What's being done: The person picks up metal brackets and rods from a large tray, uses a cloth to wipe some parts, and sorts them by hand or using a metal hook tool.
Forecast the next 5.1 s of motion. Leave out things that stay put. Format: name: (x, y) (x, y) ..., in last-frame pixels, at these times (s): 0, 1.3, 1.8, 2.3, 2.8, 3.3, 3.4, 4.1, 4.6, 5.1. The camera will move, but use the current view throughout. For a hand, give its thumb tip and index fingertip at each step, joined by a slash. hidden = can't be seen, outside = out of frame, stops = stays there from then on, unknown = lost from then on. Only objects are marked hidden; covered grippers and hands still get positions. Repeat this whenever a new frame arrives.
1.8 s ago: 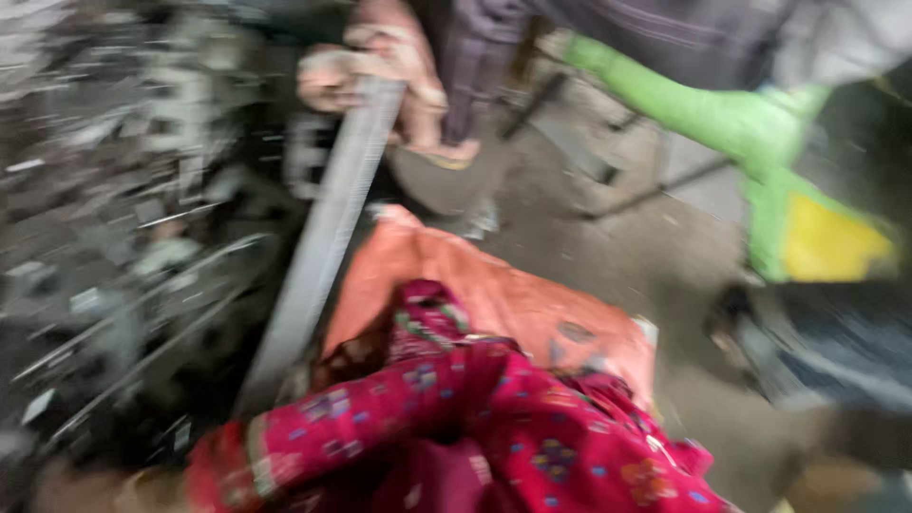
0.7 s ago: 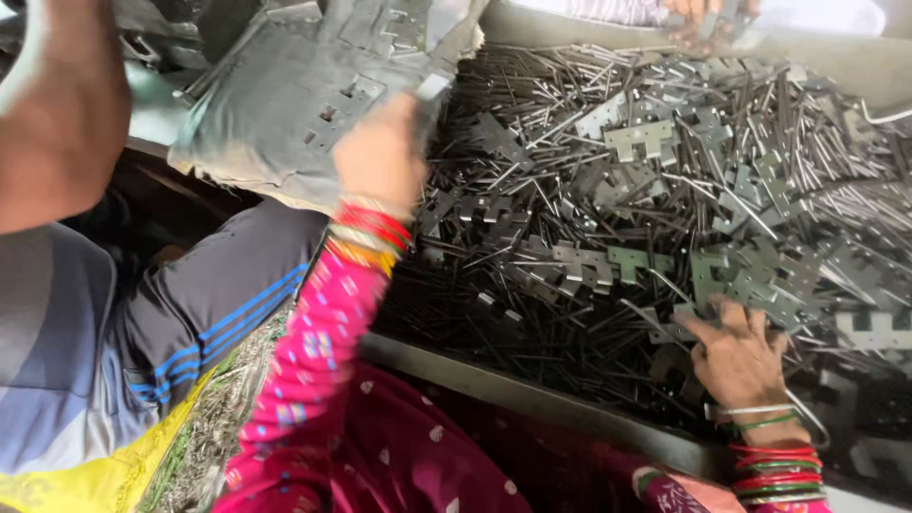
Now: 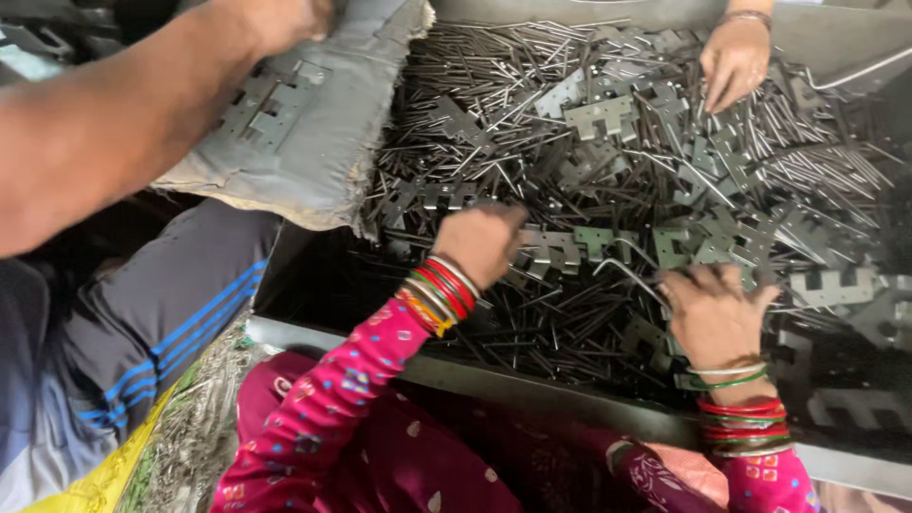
notched metal hinge plate: (502, 228) (495, 204) (484, 171) (194, 66) hidden hidden hidden hidden hidden hidden
notched metal hinge plate: (712, 271) (692, 312) (488, 174) (200, 65) hidden hidden hidden hidden hidden hidden
notched metal hinge plate: hidden hidden hidden hidden (542, 252) (563, 254) (555, 266) (568, 265) (261, 105) (256, 126)
notched metal hinge plate: hidden hidden (647, 275) (669, 242) (737, 251) (639, 207) (607, 221) (577, 262) (266, 105) (272, 128)
notched metal hinge plate: hidden hidden hidden hidden hidden hidden hidden hidden (684, 257) (782, 248)
left hand: (513, 236)/(512, 219) (495, 189)/(506, 192) (455, 213)/(461, 180) (236, 59)/(208, 48) (557, 273)/(553, 265) (554, 213)/(543, 223) (540, 211)/(538, 226) (567, 291)/(563, 252) (271, 115)/(269, 104) (565, 245)/(571, 230)
right hand: (678, 293)/(672, 280) (704, 273)/(689, 269) (618, 274)/(624, 261) (646, 260)/(682, 256) (789, 262)/(780, 245) (637, 216)/(646, 205) (611, 226)/(627, 218) (595, 272)/(565, 266) (661, 278)/(675, 257) (882, 249)/(786, 232)

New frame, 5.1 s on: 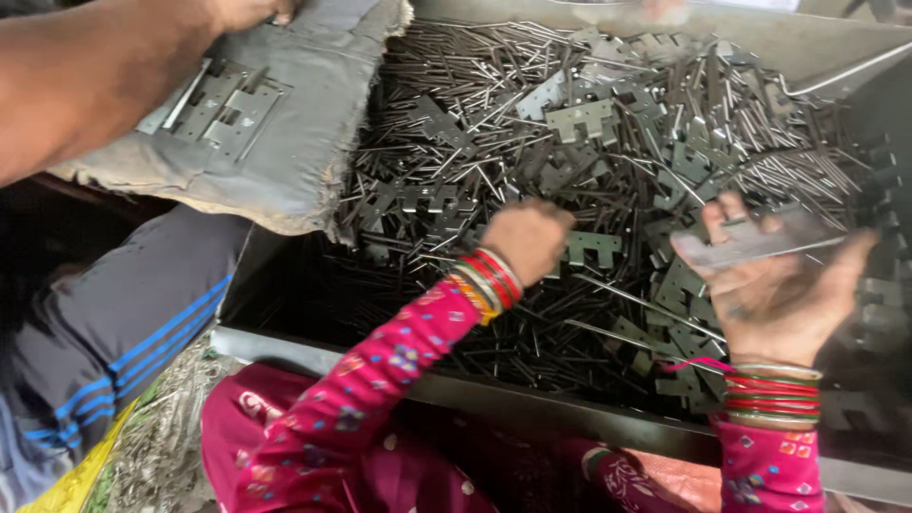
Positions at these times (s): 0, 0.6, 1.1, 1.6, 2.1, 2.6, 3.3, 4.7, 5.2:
greenish metal hinge plate: (591, 249) (597, 256) (497, 209) (565, 275) (513, 188) (256, 49) hidden hidden hidden
notched metal hinge plate: (755, 242) (622, 222) (734, 212) (572, 272) (517, 184) (263, 46) hidden hidden hidden
notched metal hinge plate: hidden hidden (535, 255) (535, 255) (535, 255) (535, 255) (532, 254) (541, 202) (543, 205)
notched metal hinge plate: hidden hidden hidden hidden (705, 256) (698, 279) (770, 277) (696, 289) (552, 205)
left hand: (551, 241)/(556, 226) (586, 248)/(586, 240) (484, 203)/(497, 198) (568, 295)/(565, 254) (483, 224)/(496, 184) (267, 56)/(251, 33) (538, 263)/(541, 253) (515, 206)/(531, 192) (526, 227)/(531, 198)
right hand: (845, 242)/(759, 227) (636, 237)/(637, 227) (691, 206)/(699, 201) (603, 254)/(578, 252) (676, 262)/(703, 244) (684, 270)/(699, 258) (791, 270)/(785, 266) (697, 255)/(677, 244) (664, 275)/(671, 259)

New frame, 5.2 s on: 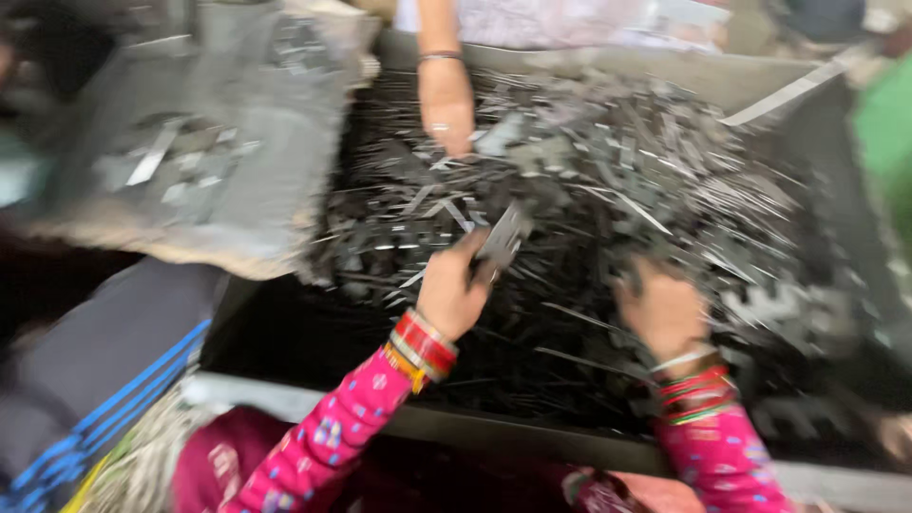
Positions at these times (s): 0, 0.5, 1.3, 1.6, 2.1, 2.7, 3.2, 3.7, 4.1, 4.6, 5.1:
notched metal hinge plate: (502, 237) (241, 99) (237, 108) (237, 108) (237, 108) (237, 108) hidden hidden hidden hidden hidden
notched metal hinge plate: (509, 237) (248, 98) (251, 112) (251, 112) (251, 112) (251, 112) hidden hidden hidden hidden hidden
notched metal hinge plate: hidden hidden (442, 260) (452, 253) (485, 269) (494, 280) (491, 234) (228, 93) hidden hidden hidden
notched metal hinge plate: hidden (652, 279) (610, 270) (501, 281) (595, 314) (508, 282) (496, 231) (235, 92) hidden hidden hidden
notched metal hinge plate: hidden hidden hidden hidden hidden hidden hidden hidden hidden (428, 278) (460, 265)
notched metal hinge plate: hidden hidden hidden hidden hidden (638, 298) (652, 297) (689, 326) (719, 302) (597, 299) (494, 318)
left hand: (488, 257)/(491, 229) (258, 120)/(242, 94) (471, 272)/(465, 271) (423, 222)/(428, 232) (483, 261)/(485, 254) (474, 285)/(486, 261) (459, 269)/(472, 224) (243, 111)/(231, 80) (430, 238)/(420, 227) (447, 307)/(443, 296) (435, 227)/(443, 238)
right hand: (624, 293)/(629, 277) (643, 306)/(636, 275) (583, 272)/(585, 275) (509, 297)/(515, 282) (597, 276)/(576, 273) (622, 310)/(624, 289) (699, 301)/(704, 302) (746, 311)/(733, 315) (759, 293)/(740, 304) (575, 308)/(569, 308) (501, 338)/(510, 318)

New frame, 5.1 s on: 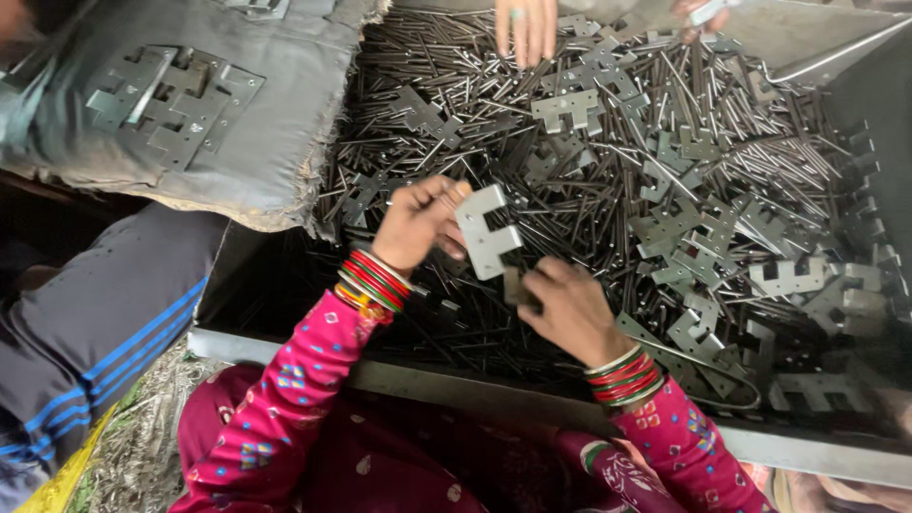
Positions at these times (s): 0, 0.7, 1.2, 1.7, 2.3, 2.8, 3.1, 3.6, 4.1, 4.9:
notched metal hinge plate: (487, 231) (560, 291) (358, 96) (219, 113) hidden hidden hidden hidden hidden hidden
notched metal hinge plate: (517, 288) (567, 287) (366, 91) (239, 113) hidden hidden hidden hidden hidden hidden
notched metal hinge plate: hidden hidden hidden hidden (439, 233) (507, 232) (468, 205) (566, 275) (243, 68) (223, 92)
notched metal hinge plate: hidden hidden (666, 273) (663, 271) (709, 297) (535, 268) (687, 249) (573, 270) (251, 66) (241, 93)
notched metal hinge plate: hidden hidden hidden hidden hidden hidden hidden hidden (657, 264) (755, 291)
left hand: (462, 189)/(469, 201) (558, 310)/(553, 264) (336, 147)/(338, 102) (407, 165)/(385, 143) (457, 261)/(451, 258) (478, 201)/(478, 209) (458, 191)/(469, 185) (559, 305)/(558, 263) (251, 98)/(243, 74) (457, 318)/(459, 307)
right hand: (524, 308)/(535, 288) (575, 285)/(562, 262) (652, 290)/(665, 261) (646, 286)/(658, 257) (783, 262)/(700, 263) (530, 283)/(543, 273) (670, 233)/(659, 234) (584, 267)/(557, 269) (643, 281)/(653, 257) (809, 259)/(780, 262)

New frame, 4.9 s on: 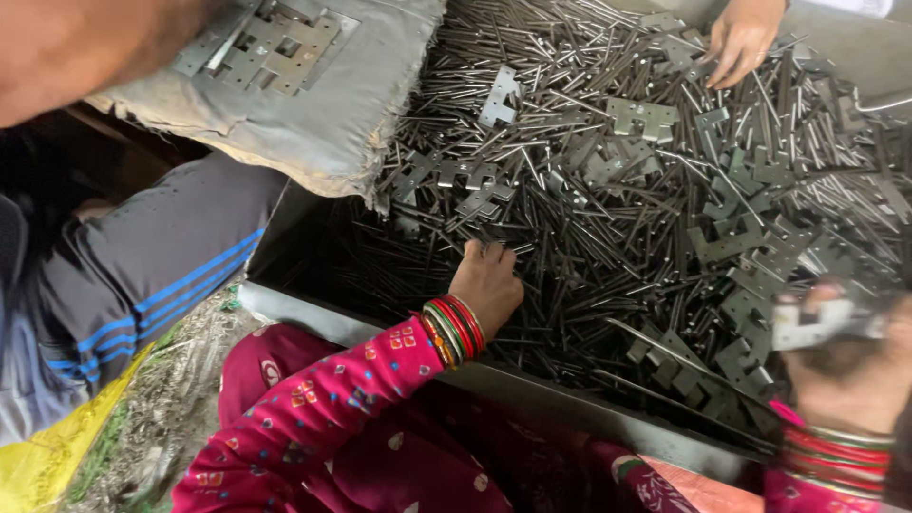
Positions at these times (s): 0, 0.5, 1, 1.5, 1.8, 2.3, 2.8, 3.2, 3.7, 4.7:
notched metal hinge plate: (492, 249) (523, 258) (522, 206) (591, 286) (562, 264) (595, 270) (469, 102) (328, 55) (314, 77) (314, 77)
notched metal hinge plate: (824, 321) (534, 323) (718, 296) (603, 285) (578, 271) (601, 266) (473, 100) (336, 50) (331, 81) (331, 81)
notched metal hinge plate: hidden hidden (508, 300) (508, 300) (508, 300) (508, 300) (508, 300) (508, 300) (523, 294) (522, 250)
notched metal hinge plate: hidden hidden hidden hidden (774, 323) (763, 376) (830, 366) (846, 356) (908, 392) (688, 314)
left hand: (495, 308)/(499, 297) (525, 255)/(518, 230) (497, 208)/(506, 173) (574, 313)/(577, 271) (546, 274)/(559, 248) (561, 292)/(583, 257) (424, 143)/(439, 95) (323, 83)/(313, 43) (539, 291)/(524, 270) (532, 248)/(539, 221)
right hand: (895, 294)/(858, 293) (552, 338)/(548, 318) (682, 292)/(672, 281) (614, 295)/(601, 275) (741, 320)/(769, 308) (770, 340)/(780, 331) (823, 341)/(824, 342) (841, 351)/(824, 351) outside (657, 324)/(656, 315)

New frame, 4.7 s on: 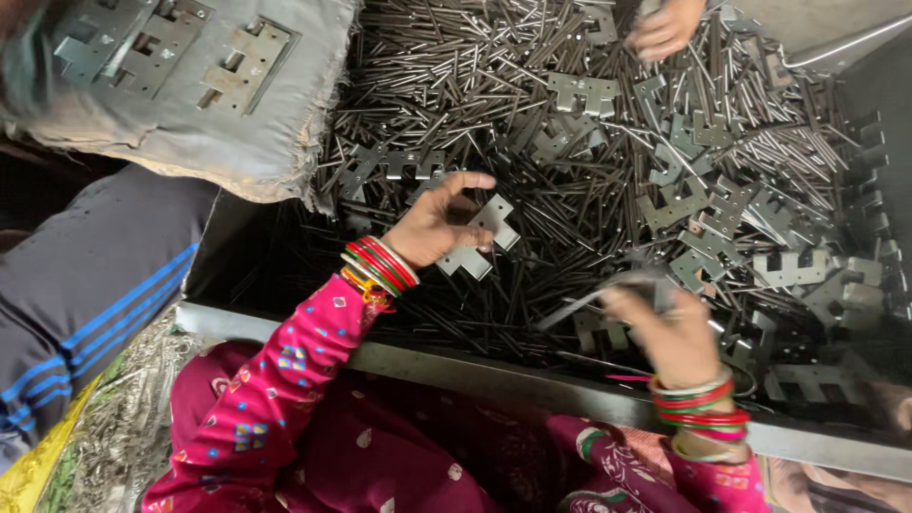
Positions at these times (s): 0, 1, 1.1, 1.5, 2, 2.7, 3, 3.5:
notched metal hinge plate: (479, 237) (506, 184) (442, 97) outside (91, 42) (91, 42) (91, 42) hidden
notched metal hinge plate: (641, 285) (514, 179) (449, 90) outside (105, 44) (105, 44) (105, 44) hidden
notched metal hinge plate: hidden (655, 304) (645, 313) (762, 301) (769, 257) (515, 314) (562, 295) (625, 312)
notched metal hinge plate: hidden hidden hidden (426, 195) (430, 191) (437, 185) (495, 210) (556, 256)
left hand: (488, 233)/(493, 206) (473, 215)/(485, 179) (405, 157)/(411, 125) (40, 11)/outside (418, 159)/(415, 151) (439, 189)/(429, 177) (473, 198)/(470, 193) (559, 278)/(558, 245)
right hand: (613, 298)/(611, 289) (632, 307)/(649, 297) (644, 308)/(658, 294) (712, 291)/(720, 290) (779, 293)/(760, 292) (537, 329)/(542, 320) (555, 319)/(574, 305) (631, 303)/(615, 275)

